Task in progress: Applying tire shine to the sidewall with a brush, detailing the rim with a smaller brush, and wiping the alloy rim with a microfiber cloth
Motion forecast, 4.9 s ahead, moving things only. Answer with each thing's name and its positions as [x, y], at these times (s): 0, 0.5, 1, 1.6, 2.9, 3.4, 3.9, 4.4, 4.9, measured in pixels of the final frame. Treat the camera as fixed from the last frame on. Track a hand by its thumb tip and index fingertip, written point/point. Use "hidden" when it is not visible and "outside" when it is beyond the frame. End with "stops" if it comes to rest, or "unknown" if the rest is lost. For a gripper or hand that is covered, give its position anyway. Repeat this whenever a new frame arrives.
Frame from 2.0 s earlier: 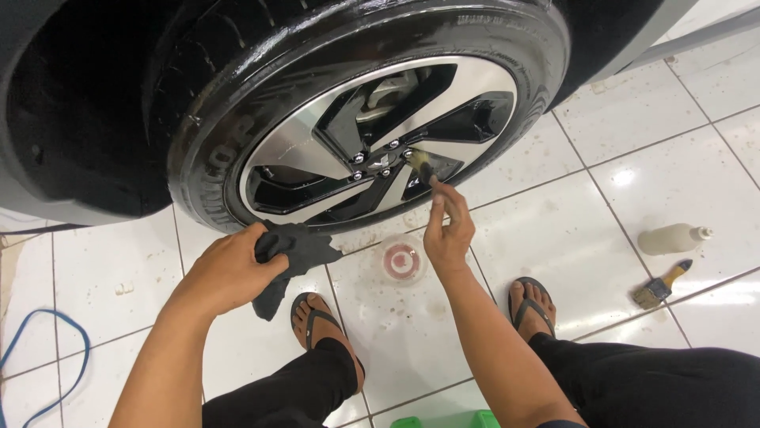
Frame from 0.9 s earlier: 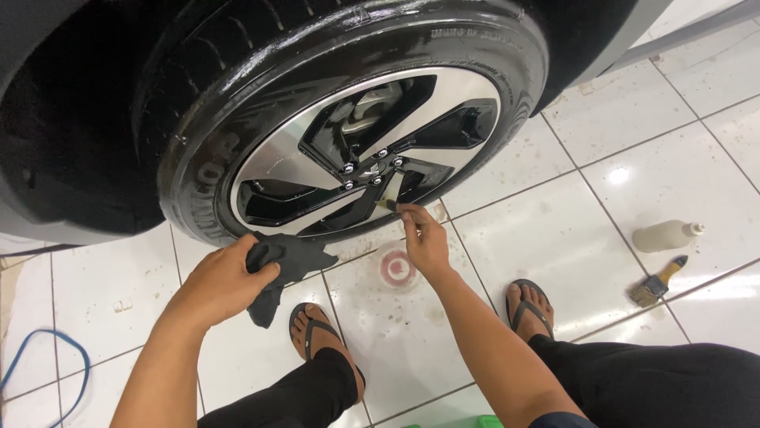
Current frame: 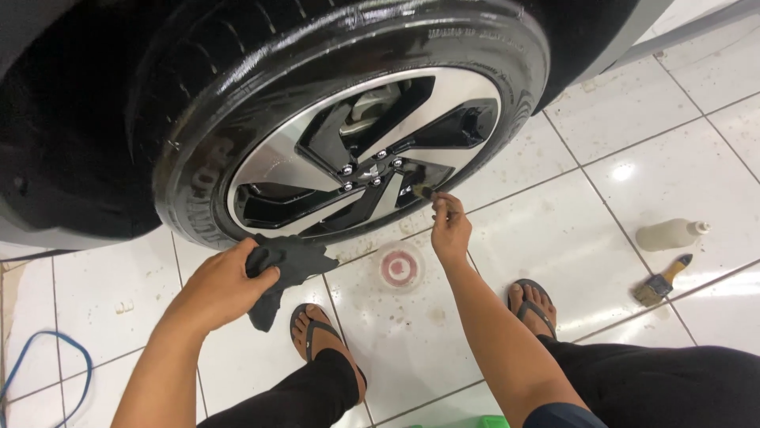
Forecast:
small wooden-handled brush: [433, 197] [389, 221] [421, 165] [439, 131] [376, 152] [319, 185] [353, 195] [340, 195] [288, 203]
right hand: [444, 200]/[439, 197] [389, 228]/[386, 222] [434, 178]/[427, 167] [452, 164]/[436, 148] [393, 182]/[380, 165] [331, 205]/[324, 196] [365, 218]/[357, 205] [353, 219]/[345, 206] [296, 223]/[288, 208]

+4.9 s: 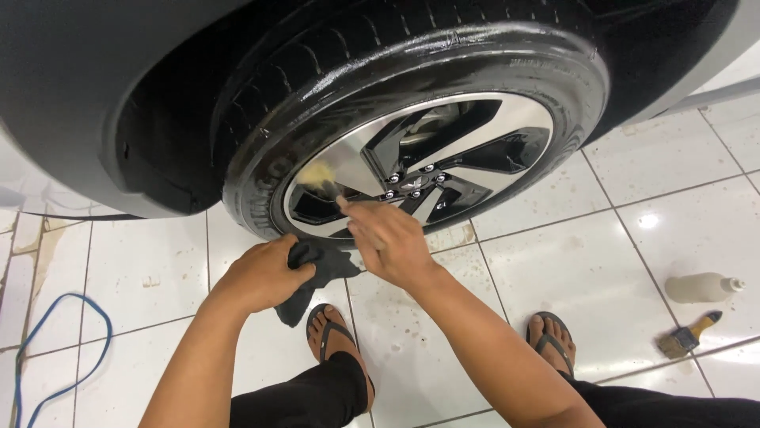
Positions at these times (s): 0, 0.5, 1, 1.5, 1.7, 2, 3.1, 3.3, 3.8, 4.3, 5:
small wooden-handled brush: [343, 203] [328, 218] [339, 236] [349, 227] [369, 225] [384, 222] [444, 199] [473, 183] [543, 157] [575, 158] [554, 161]
dark grey microfiber cloth: [312, 267] [295, 279] [297, 282] [303, 279] [302, 280] [305, 277] [309, 271] [313, 259] [333, 237] stops
left hand: [319, 268]/[293, 251] [306, 277]/[277, 254] [308, 277]/[281, 259] [308, 277]/[279, 256] [306, 278]/[276, 257] [304, 278]/[276, 255] [308, 269]/[281, 251] [304, 260]/[288, 273] [322, 247]/[307, 231] [323, 246]/[309, 229] [323, 246]/[314, 241]
right hand: [347, 223]/[343, 207] [340, 242]/[331, 227] [344, 249]/[338, 239] [358, 243]/[352, 232] [377, 237]/[371, 225] [384, 243]/[380, 228] [448, 218]/[447, 211] [473, 205]/[480, 193] [552, 178]/[543, 165] [591, 181]/[586, 166] [569, 177]/[562, 166]

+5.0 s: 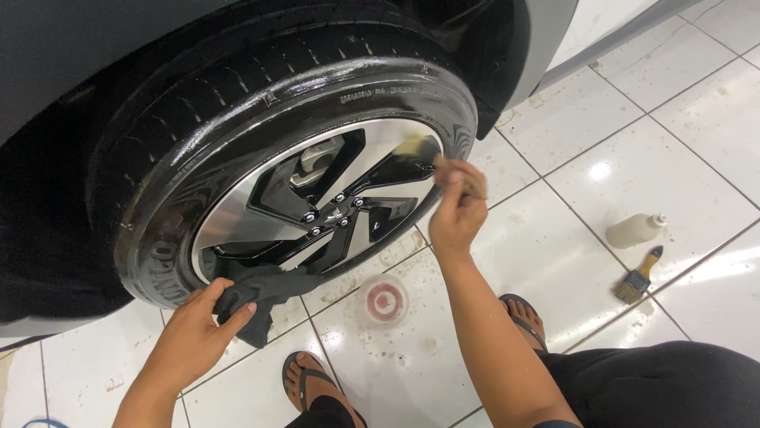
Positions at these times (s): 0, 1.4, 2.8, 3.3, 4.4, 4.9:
small wooden-handled brush: [441, 163] [322, 210] [361, 237] [385, 276] [406, 318] [377, 330]
dark grey microfiber cloth: [262, 292] [257, 298] [257, 306] [260, 304] [284, 298] [338, 195]
left hand: [250, 304]/[244, 301] [245, 312]/[242, 306] [251, 312]/[234, 301] [251, 313]/[235, 299] [280, 308]/[272, 297] [273, 302]/[261, 277]
right hand: [457, 174]/[450, 165] [336, 222]/[329, 216] [369, 247]/[363, 240] [393, 268]/[388, 274] [406, 303]/[426, 298] [341, 207]/[371, 181]

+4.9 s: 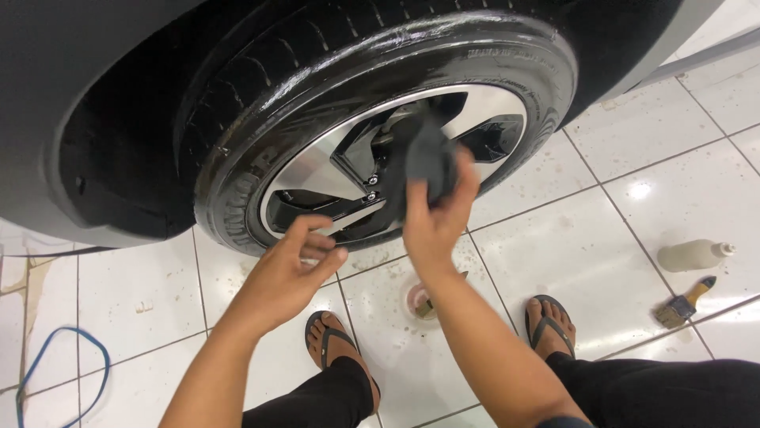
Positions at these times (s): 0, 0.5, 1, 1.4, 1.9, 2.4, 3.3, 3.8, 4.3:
dark grey microfiber cloth: [419, 160] [374, 152] [356, 160] [359, 165] [339, 163] [315, 187] [311, 195] [359, 172] [375, 166]
left hand: [344, 255]/[328, 229] [336, 282]/[326, 263] [331, 284]/[319, 266] [323, 281]/[311, 264] [320, 279]/[307, 263] [323, 276]/[306, 264] [309, 290]/[293, 272] [308, 289]/[290, 272] [316, 283]/[299, 266]
right hand: [419, 173]/[459, 152] [369, 167]/[377, 148] [358, 174]/[353, 159] [360, 170]/[355, 162] [355, 167]/[344, 153] [317, 187]/[322, 191] [319, 186]/[305, 182] [372, 163]/[375, 154] [385, 169]/[378, 155]

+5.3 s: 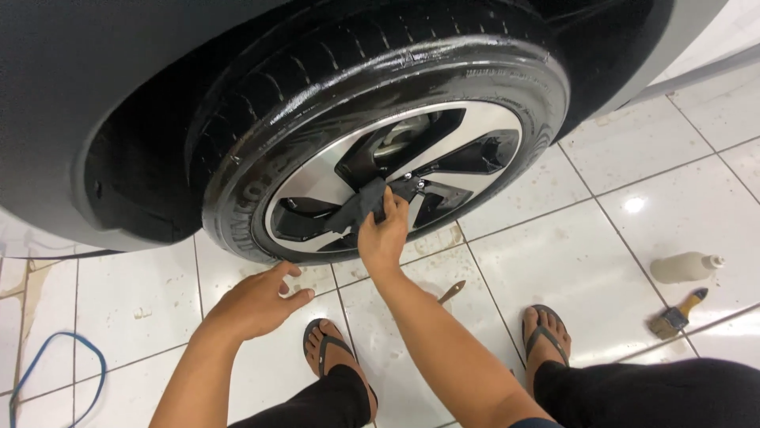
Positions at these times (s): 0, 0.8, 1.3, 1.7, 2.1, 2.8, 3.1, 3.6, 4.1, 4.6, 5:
dark grey microfiber cloth: [369, 203] [438, 147] [444, 139] [438, 138] [441, 144] [410, 144] [408, 149] [372, 170] [459, 148] [450, 166] [457, 159]
left hand: [312, 293]/[294, 277] [308, 298]/[294, 283] [325, 292]/[323, 270] [322, 294]/[321, 273] [321, 294]/[319, 274] [321, 297]/[320, 275] [324, 299]/[322, 276] [326, 299]/[326, 277] [323, 296]/[319, 272] [320, 299]/[315, 280] [323, 300]/[321, 278]
right hand: [375, 211]/[390, 189] [452, 157]/[445, 124] [467, 151]/[472, 119] [458, 142]/[465, 132] [444, 137]/[463, 124] [421, 143]/[435, 135] [410, 139]/[427, 136] [377, 199]/[376, 163] [431, 171]/[461, 137] [420, 171]/[456, 139] [474, 138]/[464, 147]

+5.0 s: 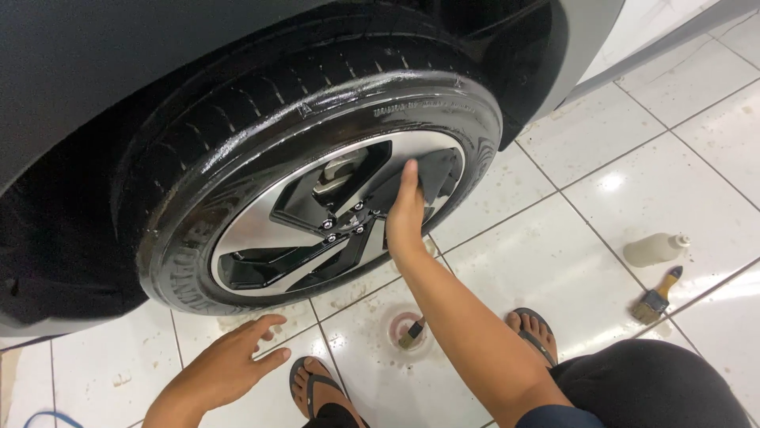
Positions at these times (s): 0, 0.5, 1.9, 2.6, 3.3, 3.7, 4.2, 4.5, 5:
dark grey microfiber cloth: [404, 183] [404, 195] [431, 191] [431, 178] [410, 196] [392, 219] [424, 226] [400, 240] [396, 249]
left hand: [287, 349]/[286, 323] [285, 358]/[285, 334] [298, 352]/[296, 326] [290, 359]/[291, 331] [291, 356]/[291, 331] [292, 354]/[294, 328] [280, 363]/[280, 338] [287, 359]/[287, 331] [281, 366]/[281, 339]
right hand: [412, 163]/[412, 169] [407, 180]/[392, 203] [423, 200]/[432, 184] [445, 184]/[446, 165] [408, 208]/[414, 184] [397, 232]/[398, 214] [428, 226]/[423, 226] [403, 243]/[411, 240] [400, 257]/[393, 237]

